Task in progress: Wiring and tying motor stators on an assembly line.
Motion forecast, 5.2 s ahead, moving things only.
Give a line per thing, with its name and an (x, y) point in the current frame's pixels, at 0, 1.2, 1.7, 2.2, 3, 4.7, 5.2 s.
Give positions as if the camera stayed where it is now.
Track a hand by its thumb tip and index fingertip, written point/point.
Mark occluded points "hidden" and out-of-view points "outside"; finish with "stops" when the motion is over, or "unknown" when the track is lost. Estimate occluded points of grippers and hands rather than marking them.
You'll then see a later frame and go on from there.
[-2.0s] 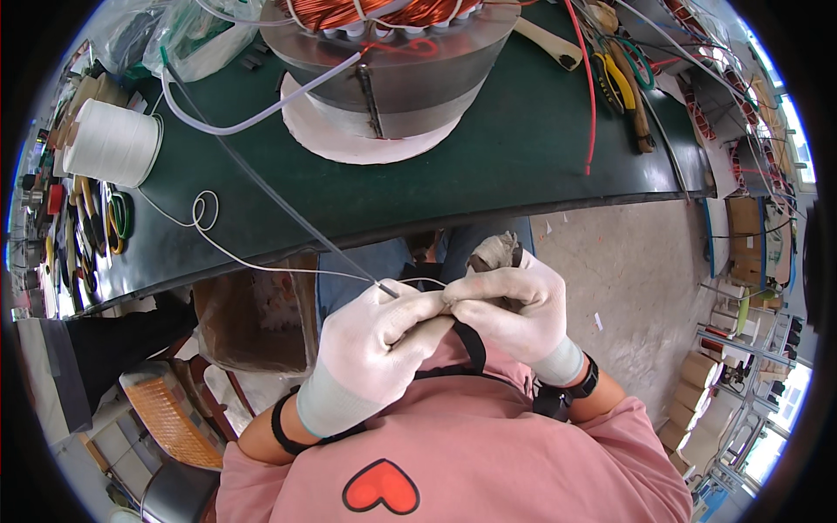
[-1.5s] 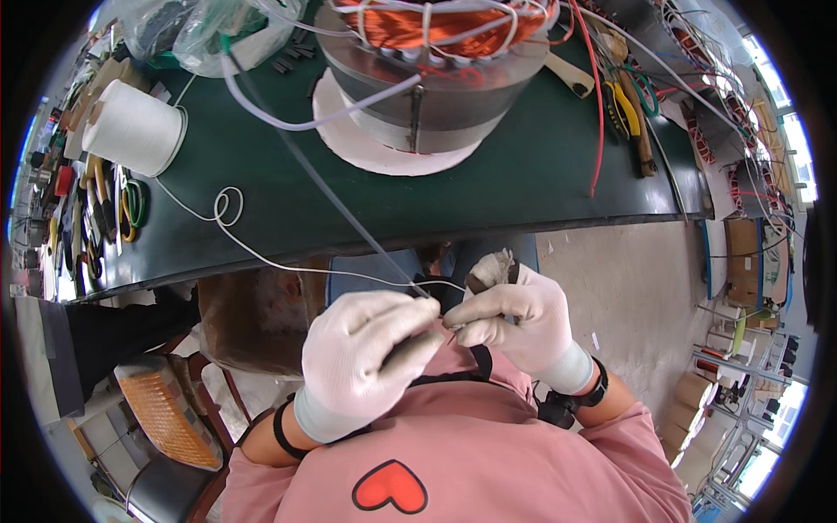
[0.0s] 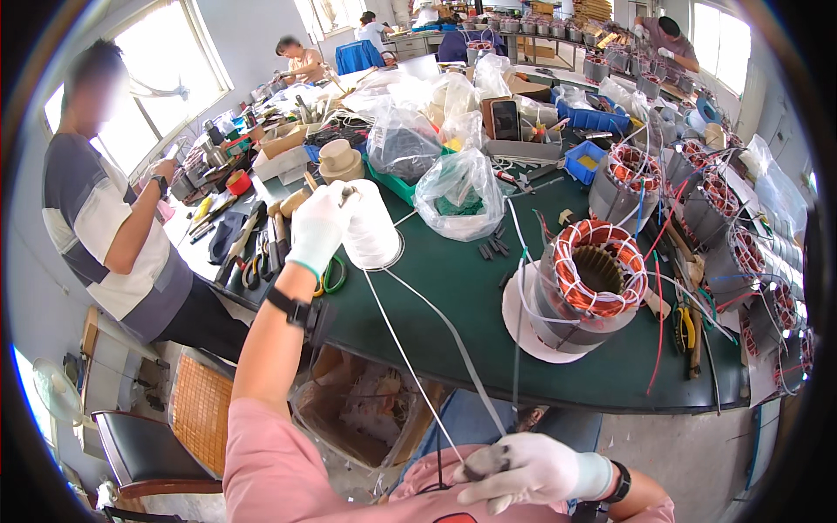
white binding string: (416, 377) (476, 383) (550, 393) (571, 428) (543, 421) (507, 421) (539, 401)
green-handled scissors: (685, 294) (685, 294) (685, 294) (685, 294) (685, 294) (700, 310) (732, 377)
left hand: (349, 198)/(345, 193) (394, 297)/(400, 282) (363, 277)/(366, 268) (433, 393)/(459, 372) outside outside outside
right hand: (486, 504)/(462, 486) (686, 486)/(680, 475) unknown

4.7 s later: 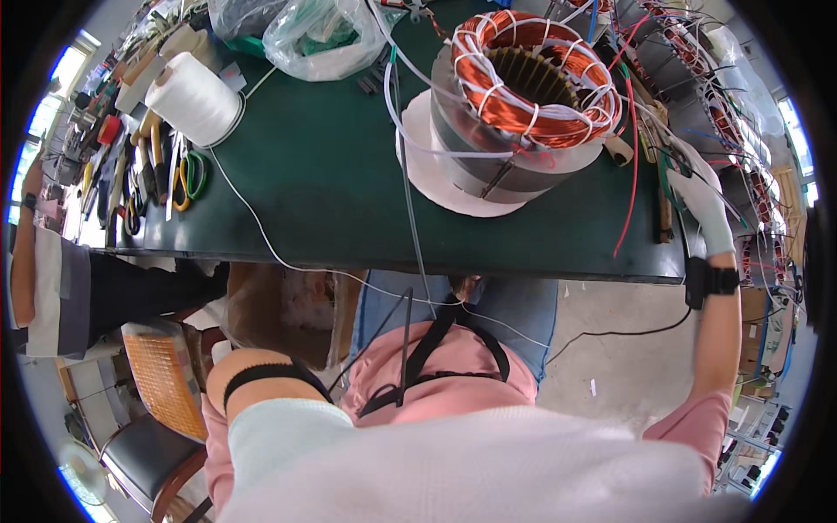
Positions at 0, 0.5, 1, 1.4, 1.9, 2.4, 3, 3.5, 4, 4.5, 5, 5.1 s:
white binding string: (438, 303) (471, 288) (476, 298) (471, 300) (441, 309) (463, 306) (409, 293) (252, 229) (239, 248) (305, 254) (345, 234) (344, 238)
green-handled scissors: (672, 163) (745, 281) (734, 286) (712, 310) (699, 293) (723, 309) (635, 323) (312, 319) (277, 265) (368, 341) (478, 320) (492, 322)
left hand: outside outside outside outside outside outside (214, 335)/(242, 331) (241, 167)/(233, 175) (150, 322)/(154, 325) (225, 192)/(214, 194) (249, 167)/(228, 170) (247, 165)/(229, 170)
right hand: (672, 175)/(673, 140) (743, 308)/(739, 236) (730, 368)/(737, 277) (722, 383)/(729, 294) (717, 381)/(720, 294) (732, 367)/(735, 288) (625, 328)/(594, 302) (324, 380)/(297, 326) (278, 289)/(274, 265) (354, 355)/(366, 341) (468, 341)/(479, 296) (481, 343)/(490, 298)

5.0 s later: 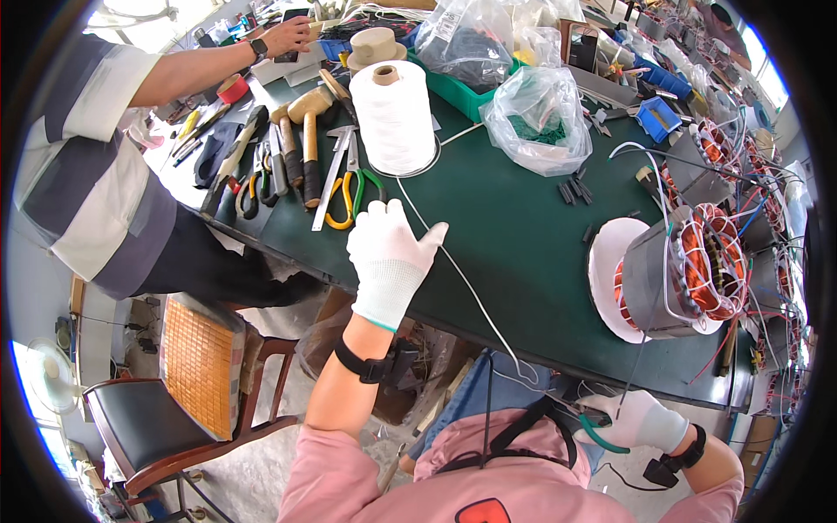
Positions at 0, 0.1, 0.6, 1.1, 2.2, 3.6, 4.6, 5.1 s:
white binding string: (490, 320) (486, 323) (444, 312) (419, 285) (666, 447) (668, 423) (649, 410) (650, 372)
green-handled scissors: (585, 422) (593, 425) (506, 347) (480, 366) (756, 309) (732, 352) stops
left hand: (423, 222)/(397, 213) (420, 218)/(397, 214) (408, 262)/(410, 261) (421, 331)/(428, 297) (635, 373)/(671, 373) (669, 326)/(703, 279) (686, 259)/(693, 251) (637, 375)/(633, 339)
right hand: (581, 438)/(589, 403) (589, 442)/(595, 405) (512, 341)/(471, 356) (523, 367)/(432, 368) (762, 314)/(778, 296) (711, 410)/(723, 393) (677, 338)/(674, 341) (683, 522)/(692, 508)

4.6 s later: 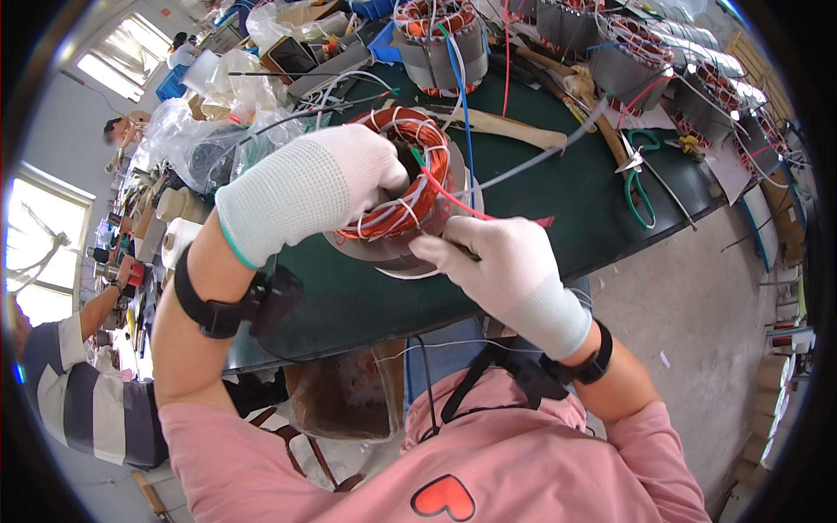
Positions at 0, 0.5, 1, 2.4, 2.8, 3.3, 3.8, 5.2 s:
white binding string: (451, 344) (567, 257) (494, 315) (524, 273) (485, 289) (495, 284) (457, 286) (450, 302)
left hand: (355, 192)/(378, 168) (411, 318)/(398, 284) (438, 287)/(460, 256) (390, 298)/(415, 294) (399, 302)/(423, 297) (387, 296)/(414, 291) (390, 291)/(416, 285) (464, 361)/(464, 346)
right hand: (423, 258)/(453, 252) (731, 378)/(732, 355) (713, 367)/(710, 342) (639, 434)/(644, 434) (553, 304)/(544, 277) (569, 412)/(571, 406) (521, 326)/(515, 291) (472, 397)/(474, 386)

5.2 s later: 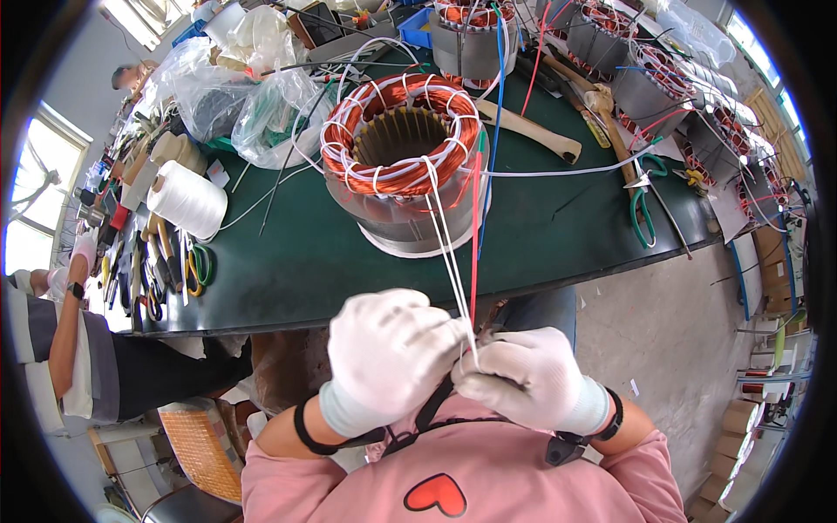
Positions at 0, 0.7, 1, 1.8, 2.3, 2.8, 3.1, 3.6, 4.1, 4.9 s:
white binding string: (455, 275) (477, 266) (461, 275) (459, 274) (437, 288) (460, 257) stops
left hand: (454, 346)/(457, 329) (454, 368)/(483, 328) (470, 347)/(481, 337) (480, 365)/(490, 357) (451, 409)/(469, 396) (404, 323)/(417, 303) (444, 162)/(467, 118) (407, 185)/(406, 178) (408, 206)/(403, 182) (361, 158)/(347, 125)
right hand: (462, 385)/(465, 373) (538, 324)/(513, 372) (519, 340)/(503, 382) (503, 342)/(495, 338) (497, 418)/(498, 401) (497, 286)/(501, 255) (495, 216)/(486, 181) (447, 196)/(441, 162) (456, 192)/(440, 175) (485, 196)/(470, 167)

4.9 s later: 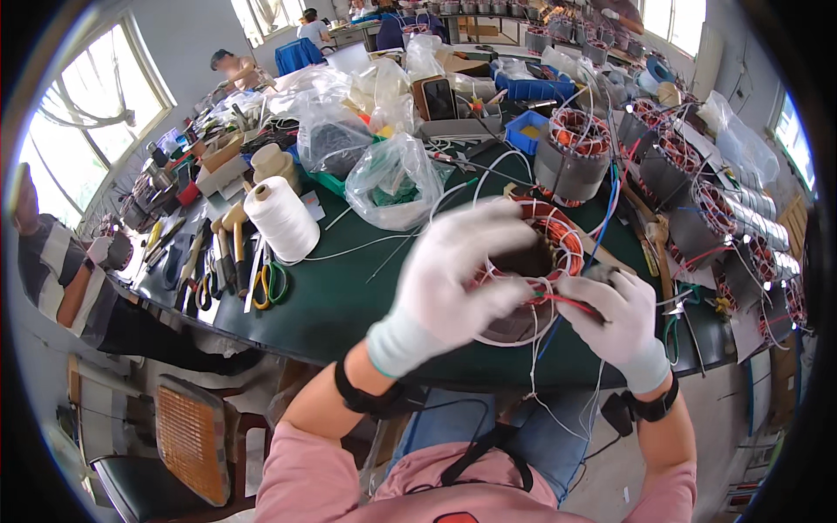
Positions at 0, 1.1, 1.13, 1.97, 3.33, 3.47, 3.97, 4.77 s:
left hand: (498, 258)/(498, 229) (413, 230)/(411, 218) (409, 226)/(409, 212) (493, 290)/(493, 265) (525, 211)/(514, 217) (536, 216)/(523, 216) (560, 242)/(574, 185) (557, 281)/(540, 273)
right hand: (569, 306)/(569, 285) (568, 309)/(570, 285) (570, 308)/(572, 284) (557, 311)/(557, 284) (735, 342)/(746, 325) (681, 323)/(676, 306) (580, 278)/(581, 263) (563, 278)/(562, 263)

